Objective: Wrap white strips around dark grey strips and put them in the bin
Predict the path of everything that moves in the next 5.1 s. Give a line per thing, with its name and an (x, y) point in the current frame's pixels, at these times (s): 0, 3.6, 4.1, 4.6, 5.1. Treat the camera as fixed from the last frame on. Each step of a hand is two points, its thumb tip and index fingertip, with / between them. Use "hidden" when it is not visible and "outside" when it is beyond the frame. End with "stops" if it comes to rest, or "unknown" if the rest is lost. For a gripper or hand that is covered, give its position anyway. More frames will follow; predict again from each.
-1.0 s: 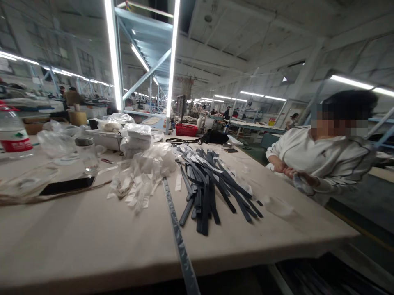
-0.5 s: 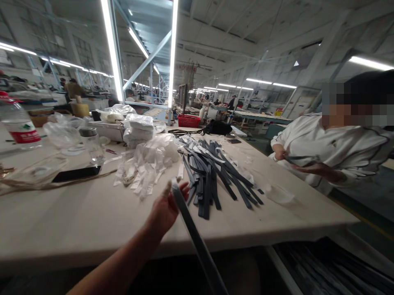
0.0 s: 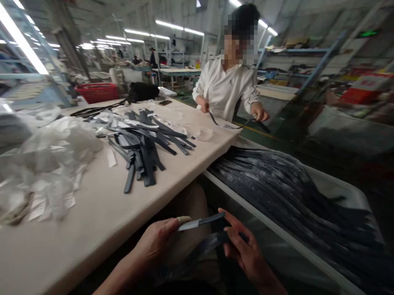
dark grey strip: (212, 221) hidden hidden (170, 213) (113, 204)
translucent white strip: hidden hidden (44, 204) (54, 211) (105, 237)

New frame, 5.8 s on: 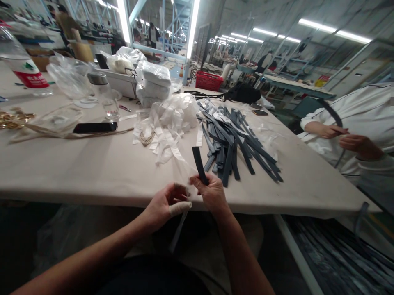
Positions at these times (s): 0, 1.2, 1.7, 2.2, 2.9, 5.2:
dark grey strip: (203, 174) (205, 175) (205, 173) (238, 243) (221, 239) (202, 228)
translucent white strip: (185, 205) (193, 211) (197, 215) (200, 193) (206, 197) (194, 203)
left hand: (192, 206)/(187, 195) (197, 235)/(201, 238) (203, 248)/(203, 255) (210, 203)/(207, 208) (219, 210)/(218, 215) (208, 217)/(210, 224)
right hand: (191, 177)/(192, 181) (193, 177)/(194, 181) (198, 174)/(196, 176) (236, 238)/(230, 260) (222, 241)/(216, 266) unknown

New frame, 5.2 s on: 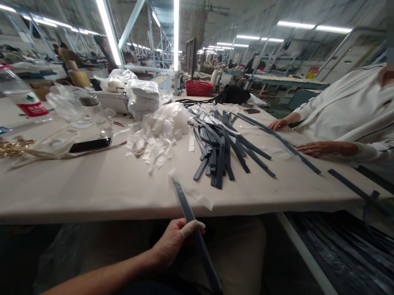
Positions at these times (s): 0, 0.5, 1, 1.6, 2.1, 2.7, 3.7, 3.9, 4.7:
dark grey strip: (196, 234) (205, 228) (199, 230) (199, 220) (191, 208) (193, 218) (196, 215) (194, 209) (193, 212)
translucent white strip: (187, 209) (200, 208) (195, 213) (200, 209) (186, 194) (193, 200) (190, 203) (186, 199) (193, 211)
left hand: (200, 221)/(204, 229) (216, 237)/(218, 244) (196, 197)/(203, 202) (197, 201)/(199, 208) (192, 197)/(195, 202) (190, 202)/(193, 207) (197, 210)/(200, 215) (191, 200)/(191, 190) (195, 212)/(198, 218)

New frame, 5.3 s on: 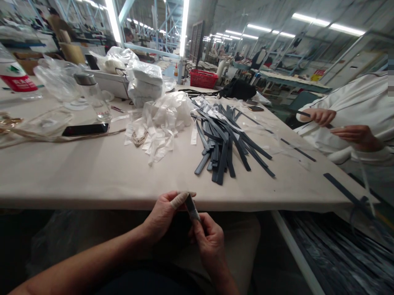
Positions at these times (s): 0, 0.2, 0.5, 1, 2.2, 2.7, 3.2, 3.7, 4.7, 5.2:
dark grey strip: (193, 212) (192, 210) (192, 212) (189, 208) (186, 211) (187, 209) (188, 206) (195, 209) (208, 216) (211, 214)
translucent white strip: (195, 215) (195, 214) (192, 214) (190, 210) (188, 216) (190, 216) (192, 215) (201, 224) (219, 241) (218, 235)
left hand: (189, 197)/(194, 197) (194, 205)/(198, 206) (187, 196)/(192, 198) (188, 196)/(192, 197) (188, 184)/(188, 188) unknown
right hand: (194, 219)/(190, 224) (194, 218)/(191, 224) (192, 219)/(189, 226) (191, 218)/(189, 226) (191, 218)/(182, 219) unknown

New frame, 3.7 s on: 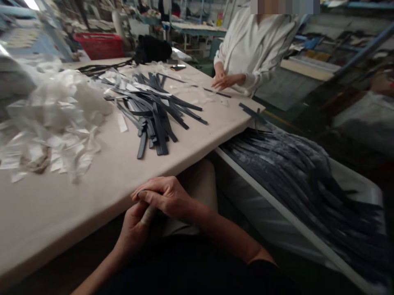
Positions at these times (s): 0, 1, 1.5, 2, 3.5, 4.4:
dark grey strip: (140, 191) (156, 188) (158, 185) (160, 181) (250, 174) (308, 166)
translucent white strip: (153, 199) (176, 199) (173, 195) (171, 191) (243, 168) (288, 149)
left hand: (160, 204)/(164, 199) (164, 186)/(162, 185) unknown
right hand: (138, 194)/(130, 198) (239, 166)/(231, 164) (229, 220)/(224, 212) (184, 208)/(177, 199) (301, 233)/(291, 234) (319, 173)/(323, 159)

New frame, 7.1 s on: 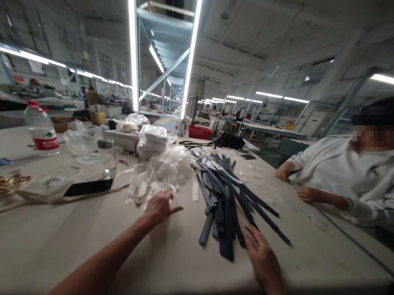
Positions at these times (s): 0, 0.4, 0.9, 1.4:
translucent white strip: hidden (178, 198) (179, 237) (192, 248)
left hand: (181, 210)/(172, 203) (179, 196)/(178, 197) (180, 280)/(179, 251) outside/(195, 268)
right hand: (248, 238)/(246, 229) (250, 239)/(246, 230) (262, 257)/(252, 250) (204, 277)/(198, 285)

